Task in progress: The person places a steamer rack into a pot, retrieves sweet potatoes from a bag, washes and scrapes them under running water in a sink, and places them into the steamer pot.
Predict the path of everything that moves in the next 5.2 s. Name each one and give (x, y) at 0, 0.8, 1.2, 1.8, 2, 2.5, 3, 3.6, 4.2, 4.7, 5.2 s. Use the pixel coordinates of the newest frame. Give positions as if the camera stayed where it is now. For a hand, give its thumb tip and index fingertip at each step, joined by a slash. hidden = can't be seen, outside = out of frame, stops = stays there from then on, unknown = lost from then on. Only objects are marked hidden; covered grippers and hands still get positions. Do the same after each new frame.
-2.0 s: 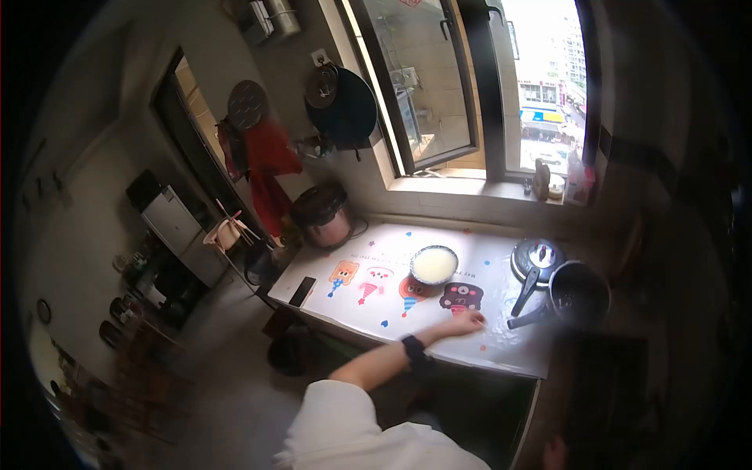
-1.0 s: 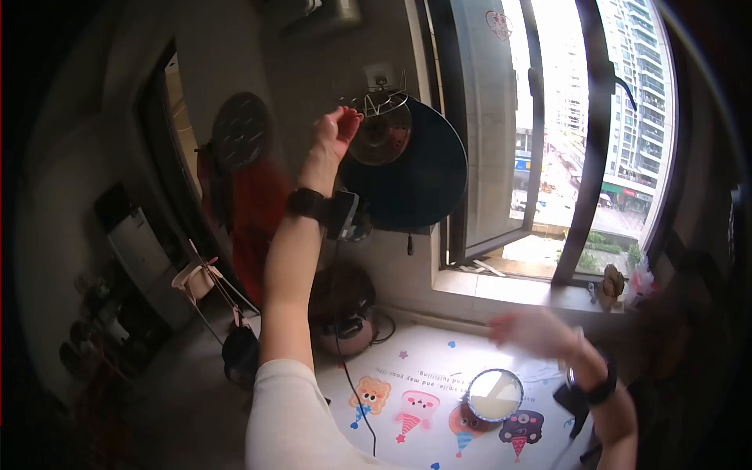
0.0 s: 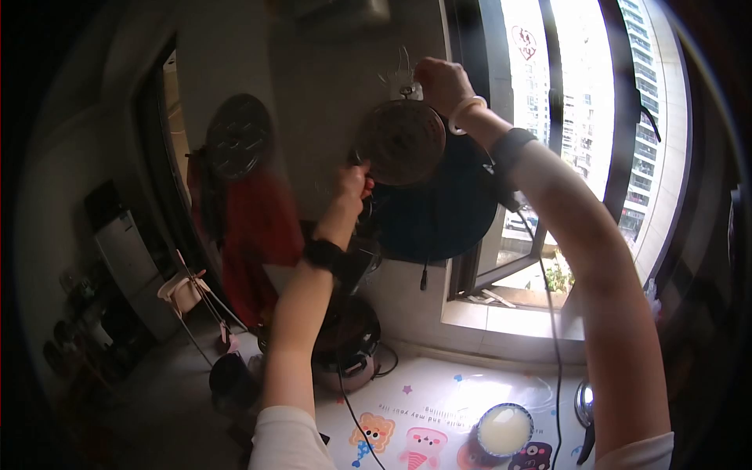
perforated metal steamer plate: (401, 142) (348, 130) (321, 212) (413, 288) (516, 367) hidden hidden (668, 426) (631, 441) hidden hidden
wire steamer stand: (358, 164) (305, 221) (275, 256) (336, 292) (459, 333) (661, 429) (638, 445) (652, 436) hidden hidden hidden
metal wire dish clip: (407, 73) (410, 105) (386, 128) (394, 139) hidden hidden hidden hidden hidden hidden hidden
left hand: (368, 161)/(367, 166) (306, 164)/(310, 169) (278, 232)/(279, 235) (357, 283)/(356, 283) (469, 346)/(467, 341) (661, 409)/(652, 417) (632, 445)/(628, 445) (636, 430)/(633, 429) (587, 467)/(582, 468) outside outside
right hand: (422, 75)/(419, 75) (432, 105)/(427, 105) (425, 98)/(423, 100) (445, 215)/(445, 225) (552, 369)/(538, 357) unknown

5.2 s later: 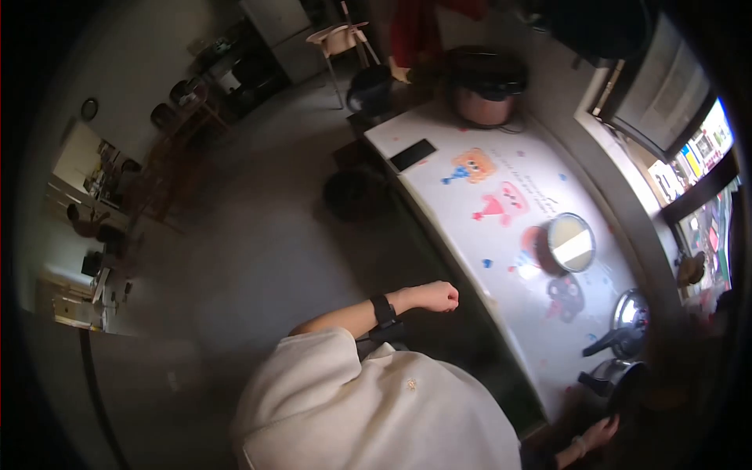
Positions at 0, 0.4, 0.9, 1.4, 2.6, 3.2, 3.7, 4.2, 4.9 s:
short sweet potato: hidden hidden hidden hidden (399, 159) (343, 160) (336, 165) stops
long sweet potato: hidden hidden hidden hidden hidden hidden hidden (389, 151) (344, 164)
left hand: (455, 304)/(452, 307) (324, 276)/(322, 282) (289, 236)/(290, 242) (334, 188)/(334, 192) (337, 171)/(340, 173) (333, 158)/(344, 162) stops
right hand: (609, 418)/(617, 412) (443, 247)/(442, 235) (350, 181)/(349, 185) (389, 170)/(391, 174) (397, 154)/(407, 149) (350, 158)/(357, 157) (390, 153)/(397, 152) (383, 147)/(391, 146) (357, 161)/(363, 163)

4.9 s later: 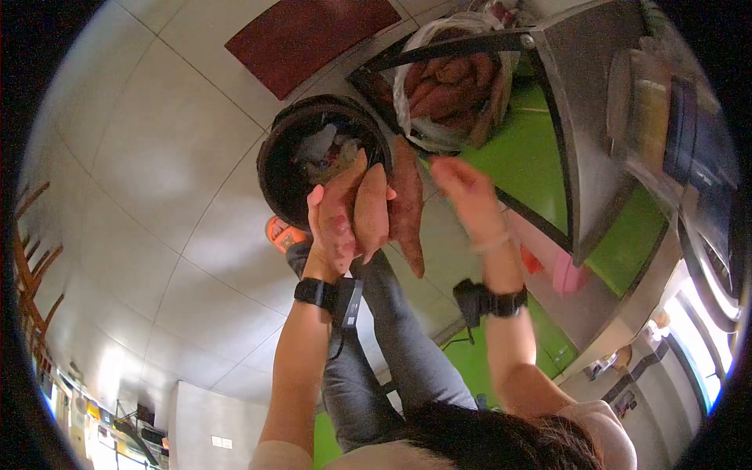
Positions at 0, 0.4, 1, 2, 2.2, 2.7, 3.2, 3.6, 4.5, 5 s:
sweet potato: (340, 211) (308, 220) (299, 310) (290, 342) (251, 319) (235, 274) (311, 440) outside (544, 452) (559, 431)
short sweet potato: (371, 211) (341, 213) (344, 298) (338, 328) (292, 308) (260, 266) (351, 422) outside (538, 453) (554, 433)
long sweet potato: (407, 204) (378, 206) (393, 281) (416, 283) (360, 249) (309, 223) (442, 352) outside hidden hidden
tapered sweet potato: hidden (445, 104) (464, 241) (397, 339) (355, 320) (303, 279) (411, 415) outside (531, 454) (547, 436)
pointed sweet potato: hidden hidden hidden hidden hidden (446, 103) (462, 197) outside (531, 451) (545, 438)
left hand: (309, 183)/(374, 168) (276, 193)/(340, 169) (249, 277)/(326, 222) (234, 302)/(338, 236) (189, 284)/(280, 213) (197, 264)/(240, 214) (239, 444)/(348, 339) outside (552, 452)/(545, 445) (565, 429)/(557, 433)
right hand: (436, 168)/(440, 154) (428, 91)/(459, 98) (493, 249)/(462, 237) (498, 266)/(493, 240) (452, 136)/(454, 132) (448, 92)/(451, 109) (484, 188)/(464, 188) outside/(545, 467) (529, 460)/(527, 445) (546, 443)/(545, 433)

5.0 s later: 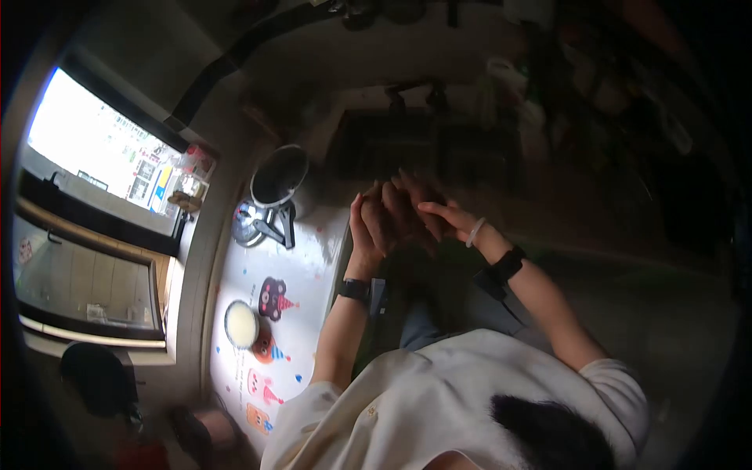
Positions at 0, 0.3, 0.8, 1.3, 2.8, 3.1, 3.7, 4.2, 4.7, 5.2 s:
pointed sweet potato: (425, 202) (399, 160) (403, 134) (415, 167) hidden hidden hidden hidden hidden hidden
left hand: (359, 200)/(387, 188) (357, 135)/(375, 133) (377, 116)/(391, 118) (387, 160)/(391, 163) (413, 105)/(414, 108) (402, 135)/(405, 132) (397, 120)/(403, 123) (401, 146)/(398, 148) (393, 172)/(392, 181) (394, 137)/(388, 138)
right hand: (424, 207)/(420, 198) (397, 146)/(397, 155) (402, 134)/(403, 141) (405, 173)/(416, 169) (401, 119)/(406, 113) (394, 138)/(397, 133) (390, 127)/(393, 128) (403, 143)/(401, 147) (409, 150)/(406, 153) (391, 135)/(401, 140)

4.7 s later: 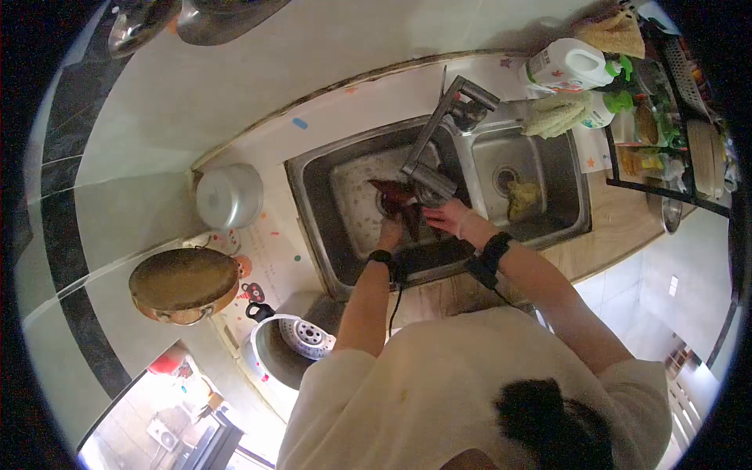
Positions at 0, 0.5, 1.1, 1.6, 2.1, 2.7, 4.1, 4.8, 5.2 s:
left hand: (400, 211)/(400, 218) (426, 216)/(410, 211) (426, 227)/(411, 218) (426, 222)/(418, 223) (447, 189)/(441, 183) (441, 188)/(443, 190) (442, 199)/(438, 217) (425, 206)/(433, 221) (435, 196)/(421, 190)
right hand: (432, 198)/(426, 199) (402, 191)/(412, 182) (412, 194)/(420, 170) (433, 191)/(429, 183) (470, 200)/(463, 197) (444, 246)/(442, 236) (461, 223)/(469, 199) (443, 223)/(454, 198) (434, 236)/(436, 216)

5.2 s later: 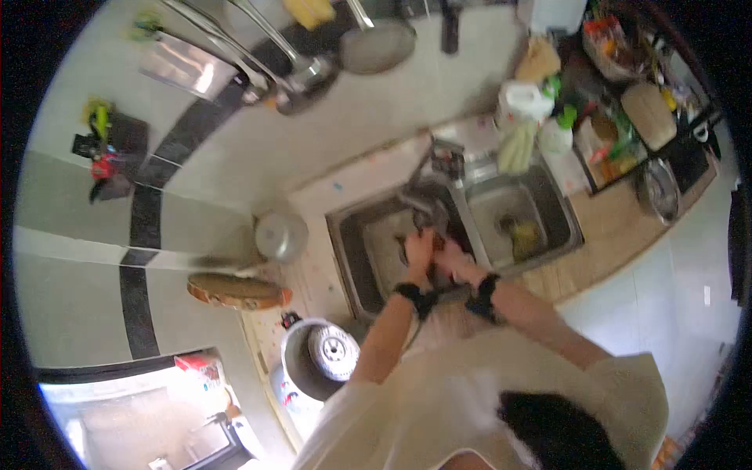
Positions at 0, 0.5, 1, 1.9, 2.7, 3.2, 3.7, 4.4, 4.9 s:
green-handled knife: (100, 121) (100, 121) (100, 121) (100, 121) (100, 121) (109, 119) (278, 161) (518, 258) (432, 245)
left hand: (431, 225)/(423, 225) (412, 220)/(418, 223) (416, 235)/(423, 239) (417, 231)/(421, 236) (436, 224)/(434, 222) (405, 222)/(420, 230) (434, 240)/(435, 239) (433, 233)/(438, 239) (436, 259)/(432, 251)
right hand: (430, 251)/(432, 239) (422, 244)/(421, 240) (411, 229)/(416, 238) (423, 220)/(426, 216) (331, 144)/(321, 136) (103, 114)/(114, 103) unknown

